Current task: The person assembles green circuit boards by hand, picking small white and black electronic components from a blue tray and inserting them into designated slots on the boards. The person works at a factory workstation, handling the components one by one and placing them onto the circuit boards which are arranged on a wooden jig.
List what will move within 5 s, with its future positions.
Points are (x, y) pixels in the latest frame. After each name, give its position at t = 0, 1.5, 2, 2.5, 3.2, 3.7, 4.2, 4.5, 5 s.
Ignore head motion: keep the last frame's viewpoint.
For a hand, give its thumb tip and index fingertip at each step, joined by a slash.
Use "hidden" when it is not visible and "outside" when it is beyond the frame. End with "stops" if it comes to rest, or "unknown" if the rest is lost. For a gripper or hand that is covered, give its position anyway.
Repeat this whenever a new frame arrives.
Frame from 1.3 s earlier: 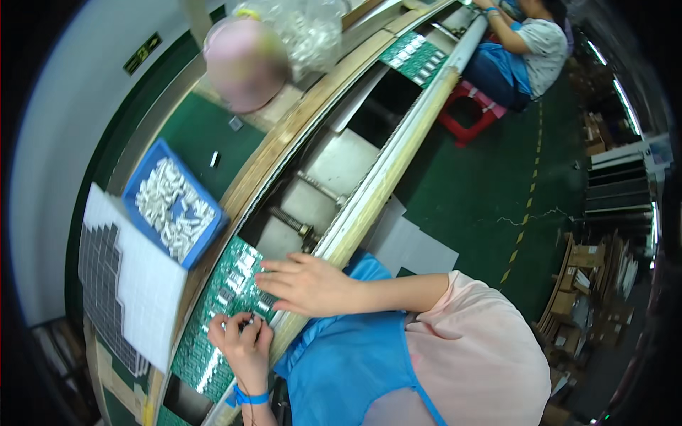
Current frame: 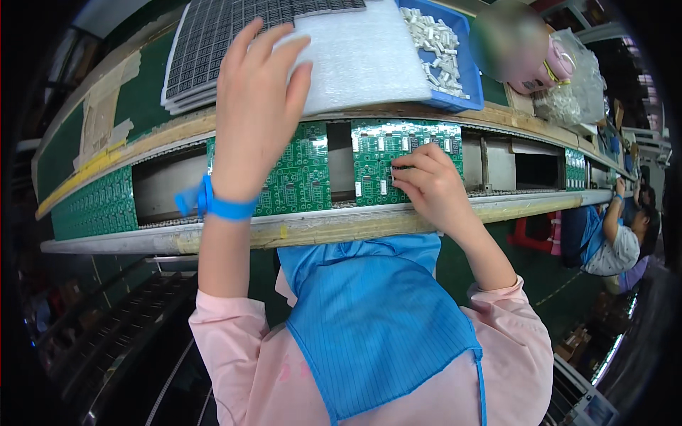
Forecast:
black seven-segment display: (395, 168) (397, 145) (396, 146) (396, 146) (400, 147) stops
left hand: (298, 65)/(305, 41) (294, 31)/(291, 26) (377, 192)/(378, 179) (375, 201)/(372, 187) stops
right hand: (398, 184)/(397, 176) (404, 151)/(402, 144) (404, 155)/(402, 146) (404, 156)/(402, 145) (408, 156)/(404, 146) stops

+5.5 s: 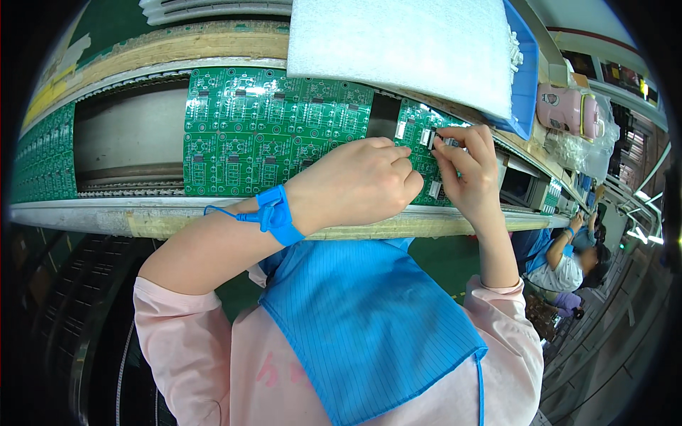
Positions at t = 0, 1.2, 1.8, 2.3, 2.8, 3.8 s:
black seven-segment display: (432, 140) (429, 139) (424, 134) (496, 185) (498, 217) (502, 232)
left hand: (394, 191)/(394, 180) (393, 187)/(407, 174) (383, 171)/(402, 157) (388, 169)/(408, 159) (488, 237)/(526, 209) (488, 243)/(524, 224)
right hand: (439, 152)/(438, 141) (438, 155)/(441, 140) (435, 149)/(441, 141) (519, 194)/(510, 186) (524, 225)/(520, 223) (520, 246)/(522, 221)

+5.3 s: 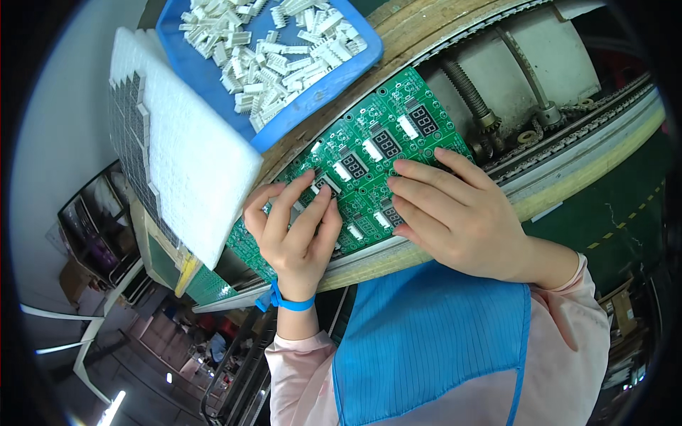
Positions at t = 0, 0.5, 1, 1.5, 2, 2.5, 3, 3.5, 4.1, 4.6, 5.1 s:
black seven-segment display: (327, 187) (321, 192) (320, 192) (323, 188) (343, 172) (348, 166) (345, 169) (326, 183) stops
left hand: (325, 202)/(325, 190) (326, 206)/(323, 194) (325, 206)/(322, 196) (331, 206)/(327, 191) (374, 234)/(356, 208) (400, 222)/(373, 199) (399, 219)/(373, 199) (358, 247)/(338, 234) (384, 249)/(372, 237) (384, 242)/(373, 230) (385, 243)/(374, 232)
right hand: (410, 231)/(404, 202) (403, 237)/(405, 209) (402, 228)/(405, 211) (408, 224)/(408, 209) (401, 212)/(386, 197) (370, 175)/(359, 169) (376, 176)/(360, 166) (357, 208)/(347, 194) (405, 213)/(392, 210) (410, 214)/(396, 213) (412, 212)/(394, 214)

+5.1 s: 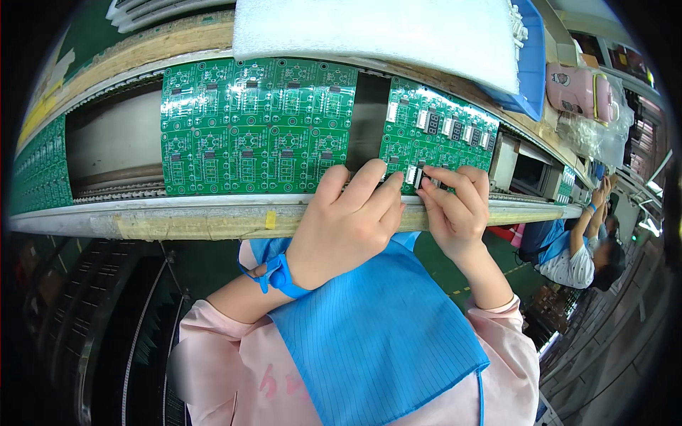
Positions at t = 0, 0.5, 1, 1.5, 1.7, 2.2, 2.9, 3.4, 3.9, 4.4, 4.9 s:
black seven-segment display: hidden hidden hidden hidden hidden hidden hidden hidden (423, 122) (402, 116) (404, 115)
left hand: (388, 205)/(390, 189) (389, 206)/(389, 189) (389, 205)/(389, 190) (388, 206)/(390, 191) (388, 206)/(390, 191) (394, 210)/(399, 192) outside outside (373, 177)/(400, 151) (379, 186)/(401, 163) (381, 188)/(399, 165)
right hand: (423, 190)/(426, 182) (424, 190)/(426, 182) (425, 190)/(426, 181) (426, 189)/(427, 181) (424, 188)/(426, 180) (429, 200)/(437, 178) outside outside (422, 133)/(428, 116) (411, 132)/(411, 116) (411, 132)/(413, 118)

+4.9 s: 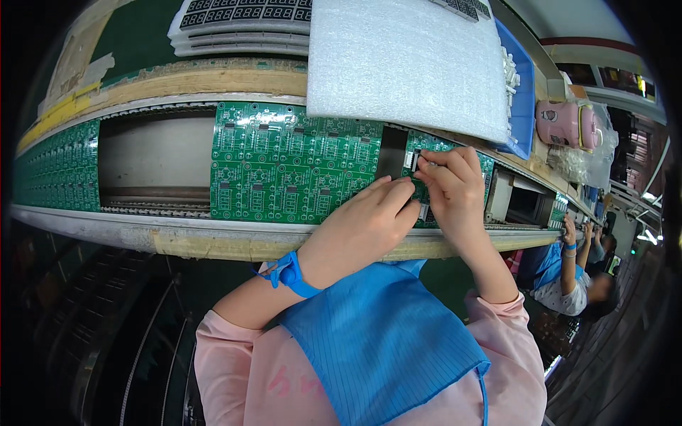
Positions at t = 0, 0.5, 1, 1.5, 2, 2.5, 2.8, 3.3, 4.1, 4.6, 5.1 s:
black seven-segment display: (416, 161) (414, 160) (414, 160) (418, 162) (418, 162) (418, 162) (418, 162) (418, 162) (411, 160) (401, 157) (401, 158)
black seven-segment display: hidden hidden hidden (403, 210) (392, 210) (385, 210) (385, 209) (418, 212) stops
left hand: (395, 222)/(410, 202) (394, 220)/(410, 201) (392, 219)/(410, 200) (390, 220)/(399, 209) (366, 218)/(379, 213) (350, 217)/(366, 212) (350, 218)/(364, 213) (370, 167)/(393, 144) (379, 165)/(391, 161) (369, 165)/(386, 156) (372, 164)/(384, 159)
right hand: (420, 174)/(422, 162) (421, 171)/(423, 162) (417, 172)/(421, 165) (437, 209)/(446, 197) (423, 212)/(437, 192) (431, 215)/(432, 205) (432, 216)/(434, 209) (420, 220)/(433, 203) (421, 216)/(434, 212) stops

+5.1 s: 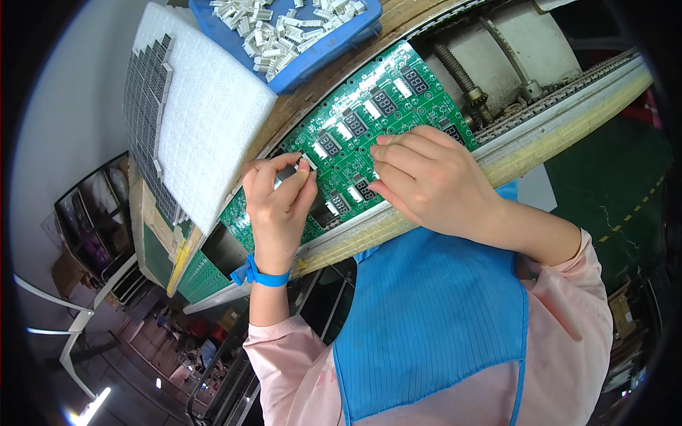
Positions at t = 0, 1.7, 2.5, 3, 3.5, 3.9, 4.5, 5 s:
green circuit board with white connectors and displays: (371, 138) (371, 138) (371, 138) (378, 133) (598, 29) hidden hidden hidden
bare green circuit board: (241, 216) (241, 216) (241, 216) (258, 218) (270, 205) (276, 204) (326, 163) (326, 163)
black seven-segment display: (303, 165) (328, 141) (328, 141) hidden hidden hidden hidden hidden
left hand: (307, 175)/(306, 167) (339, 202)/(338, 178) (340, 201)/(337, 179) (328, 205)/(328, 178) (296, 212)/(291, 195) (287, 217)/(273, 205) (204, 183)/(185, 164) (192, 107)/(175, 92)
right hand: (382, 185)/(388, 174) (375, 194)/(368, 189) (385, 195)/(374, 185) (365, 215)/(359, 179) (536, 44)/(564, 44) unknown

